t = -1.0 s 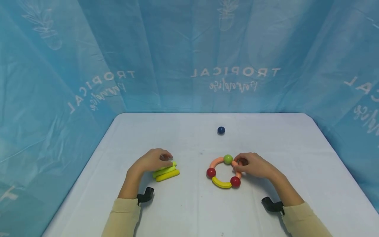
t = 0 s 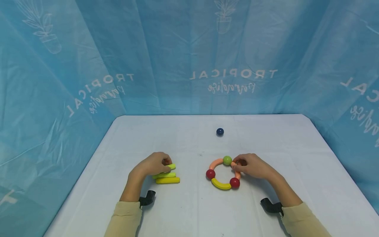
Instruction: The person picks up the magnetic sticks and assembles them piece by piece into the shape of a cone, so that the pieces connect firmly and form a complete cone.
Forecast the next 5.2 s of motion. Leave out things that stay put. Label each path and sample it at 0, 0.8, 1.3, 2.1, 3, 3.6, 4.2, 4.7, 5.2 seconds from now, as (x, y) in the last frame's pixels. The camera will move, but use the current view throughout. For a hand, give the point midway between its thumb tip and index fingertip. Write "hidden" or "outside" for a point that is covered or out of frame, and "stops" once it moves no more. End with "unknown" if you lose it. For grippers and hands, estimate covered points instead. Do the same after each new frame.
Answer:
ring of curved magnetic sticks and balls: (224, 174) (221, 176) (221, 176) (221, 176) (220, 176) (221, 174) (221, 173) (221, 168) (219, 167)
lime green magnetic stick: (168, 167) (180, 157) (199, 159) (207, 165) (206, 166) (209, 161) (210, 156) (217, 146) (218, 146)
lime green magnetic stick: (165, 175) (165, 175) (165, 175) (165, 175) (165, 175) (166, 174) (166, 173) (166, 170) (165, 164)
left hand: (167, 167) (178, 153) (196, 156) (204, 162) (174, 165) (166, 171) (167, 171) (165, 167) (164, 163)

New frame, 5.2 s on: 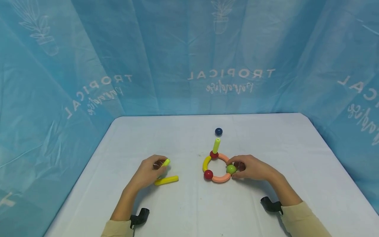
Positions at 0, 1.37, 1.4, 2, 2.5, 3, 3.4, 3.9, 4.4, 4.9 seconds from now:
lime green magnetic stick: (216, 146) (216, 146) (216, 146) (215, 146) (215, 146) (218, 145) (224, 145) (225, 147) (225, 150) (225, 152)
lime green magnetic stick: (163, 165) (192, 160) (193, 160) (199, 161) (199, 160) (200, 157) (202, 152) stops
straight yellow magnetic stick: (167, 180) (167, 180) (167, 180) (167, 180) (167, 177) (167, 176) (167, 175) (170, 171) (180, 171) (199, 166)
left hand: (163, 163) (190, 157) (190, 157) (196, 158) (194, 161) (177, 173) (170, 175) (174, 171) (181, 166) (196, 162)

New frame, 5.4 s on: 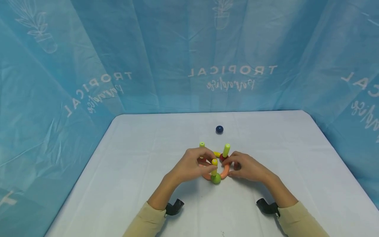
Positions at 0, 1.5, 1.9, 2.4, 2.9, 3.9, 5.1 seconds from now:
dark blue magnetic ball: (219, 130) (219, 130) (219, 130) (219, 130) (219, 130) (221, 133) (211, 145)
left hand: (211, 164) (199, 149) (198, 150) (198, 149) (198, 150) (199, 152) (203, 154)
right hand: (220, 170) (220, 169) (223, 167) (224, 139) (214, 130) (216, 133) (210, 146)

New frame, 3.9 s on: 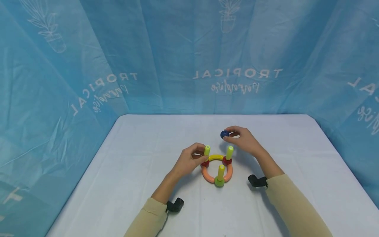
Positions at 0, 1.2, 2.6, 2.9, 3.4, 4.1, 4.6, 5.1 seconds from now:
dark blue magnetic ball: (224, 135) (215, 147) stops
right hand: (219, 135) (214, 148) (219, 156) (218, 155) (221, 156) (219, 173) (218, 177) (218, 174)

